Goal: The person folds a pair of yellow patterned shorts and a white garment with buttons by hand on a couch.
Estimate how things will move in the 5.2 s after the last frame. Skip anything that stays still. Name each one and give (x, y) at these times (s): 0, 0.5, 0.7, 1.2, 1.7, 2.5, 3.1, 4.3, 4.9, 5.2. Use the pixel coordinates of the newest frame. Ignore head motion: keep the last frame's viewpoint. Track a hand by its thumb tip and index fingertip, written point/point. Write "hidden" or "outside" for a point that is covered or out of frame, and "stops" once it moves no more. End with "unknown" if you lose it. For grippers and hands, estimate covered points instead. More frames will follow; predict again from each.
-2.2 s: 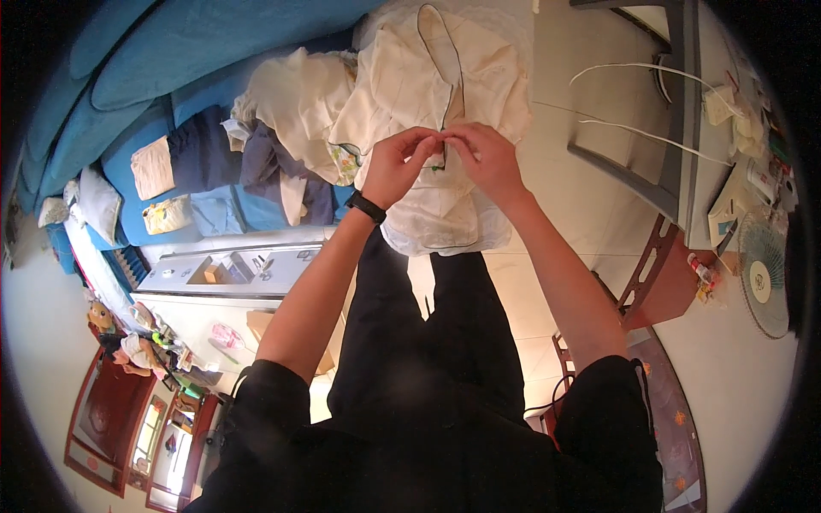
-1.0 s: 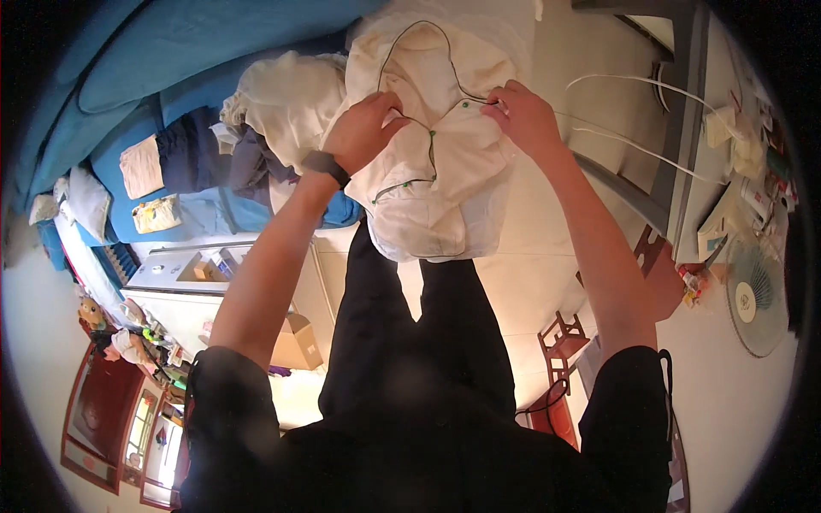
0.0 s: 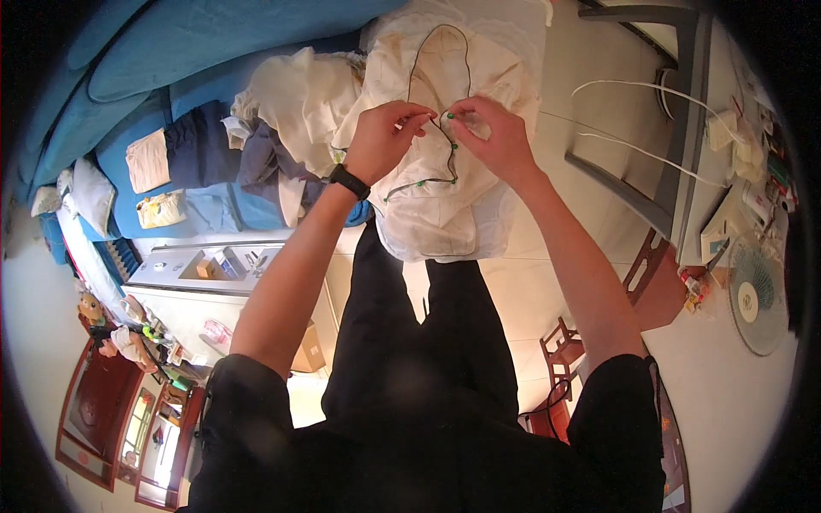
white blouse with green buttons: (436, 135) (442, 147) (443, 152) (442, 161) (442, 168) (440, 168) (446, 164) hidden hidden hidden
left hand: (428, 118)/(430, 115) (426, 146)/(428, 137) (413, 149)/(415, 139) (430, 156)/(436, 148) (439, 159)/(440, 145) (440, 153)/(437, 143) (444, 154)/(443, 141) unknown
right hand: (456, 128)/(455, 109) (462, 143)/(463, 131) (481, 142)/(482, 128) (458, 153)/(454, 137) (457, 153)/(458, 137) (455, 155)/(461, 137) (462, 156)/(464, 138) unknown

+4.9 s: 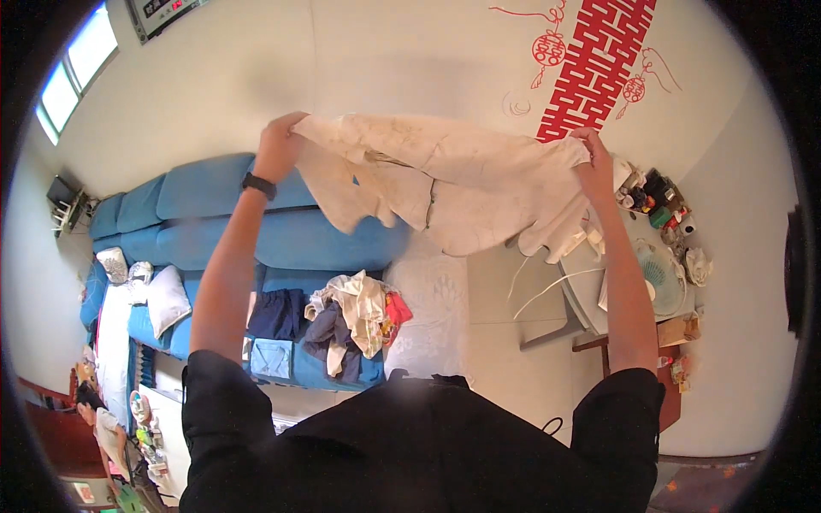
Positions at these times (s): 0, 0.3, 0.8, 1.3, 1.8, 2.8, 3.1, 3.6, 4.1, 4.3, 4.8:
white blouse with green buttons: (439, 180) (421, 172) (415, 231) (406, 225) (410, 229) (447, 265) (433, 263) (429, 259) (431, 259) (435, 267) (434, 266)
left hand: (296, 132)/(308, 120) (270, 110)/(275, 113) (288, 162)/(300, 161) (291, 157)/(299, 158) (292, 179)/(291, 191) (357, 258)/(354, 248) (343, 246)/(343, 240) (336, 203)/(339, 211) (326, 199)/(324, 204) (347, 230)/(342, 224) (344, 203)/(343, 210)
right hand: (575, 151)/(572, 136) (589, 133)/(575, 129) (570, 182)/(564, 188) (546, 203)/(552, 200) (578, 173)/(571, 170) (556, 212)/(551, 212) (556, 216)/(548, 217) (550, 199)/(545, 204) (538, 210)/(541, 218) (538, 209)/(541, 220) (528, 206)/(531, 214)

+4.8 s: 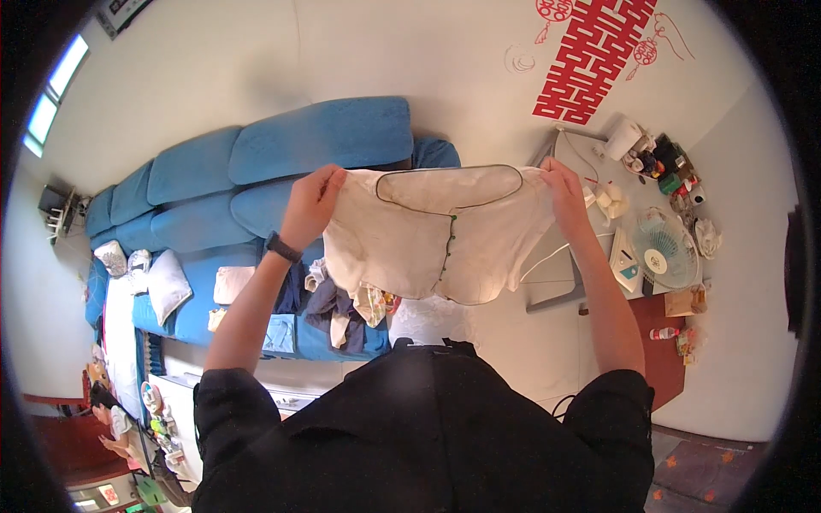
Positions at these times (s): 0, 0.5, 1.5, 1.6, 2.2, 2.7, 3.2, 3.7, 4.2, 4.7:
white blouse with green buttons: (439, 239) (434, 234) (431, 227) (434, 236) (431, 314) (438, 264) (429, 308) (421, 290) (422, 279) (435, 266)
left hand: (337, 173)/(337, 180) (339, 186)/(343, 175) (335, 192)/(336, 185) (325, 206)/(331, 196) (325, 298)/(322, 291) (332, 254)/(328, 252) (333, 342)/(321, 339) (349, 259)/(351, 255) (373, 223)/(368, 222) (411, 254)/(411, 255)
right hand: (541, 172)/(544, 181) (536, 173)/(538, 172) (549, 179)/(546, 173) (552, 198)/(549, 192) (551, 283)/(550, 281) (542, 241)/(541, 237) (541, 321)/(539, 321) (491, 246)/(491, 246) (468, 218)/(471, 220) (413, 248)/(410, 257)

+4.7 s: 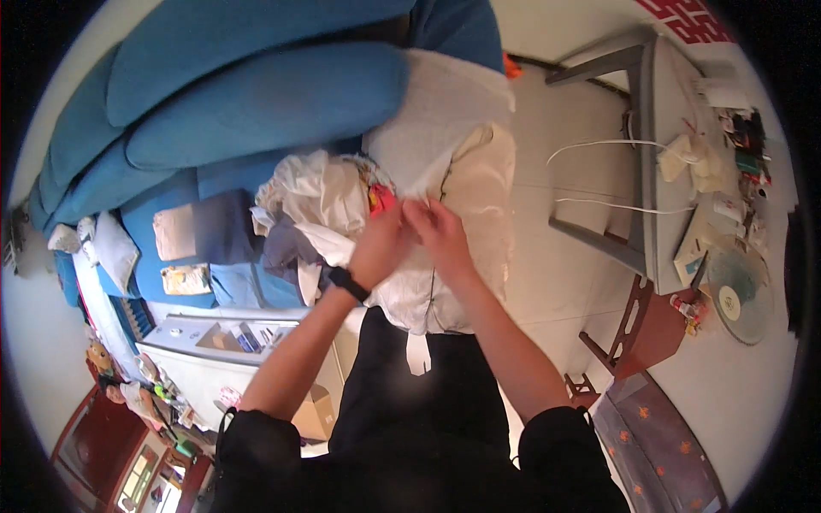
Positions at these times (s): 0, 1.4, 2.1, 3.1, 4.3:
white blouse with green buttons: (455, 237) outside (471, 464) (447, 420) (424, 218)

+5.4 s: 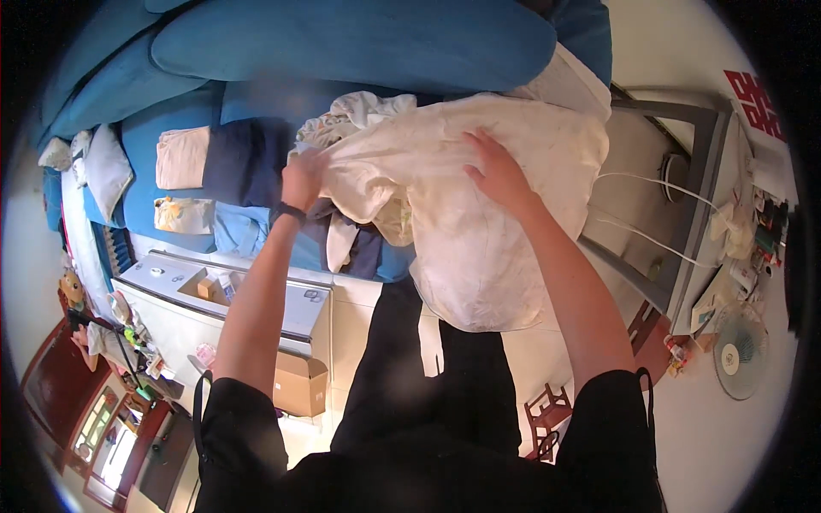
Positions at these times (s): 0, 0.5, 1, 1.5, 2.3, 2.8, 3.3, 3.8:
white blouse with green buttons: (477, 205) (482, 206) (485, 201) (509, 210) (505, 205) (533, 211) (520, 213) (527, 213)
left hand: (332, 156)/(325, 152) (319, 160)/(312, 145) (353, 203)/(346, 186) (443, 150)/(448, 146) (420, 112)/(425, 103) (540, 199)/(538, 192) (573, 167)/(572, 149) (592, 162)/(601, 159)
right hand: (469, 167)/(466, 135) (430, 183)/(427, 154) (389, 265)/(415, 214) (486, 246)/(498, 235) (491, 250)/(511, 240) (554, 274)/(546, 273) (561, 206)/(549, 201) (566, 185)/(551, 180)

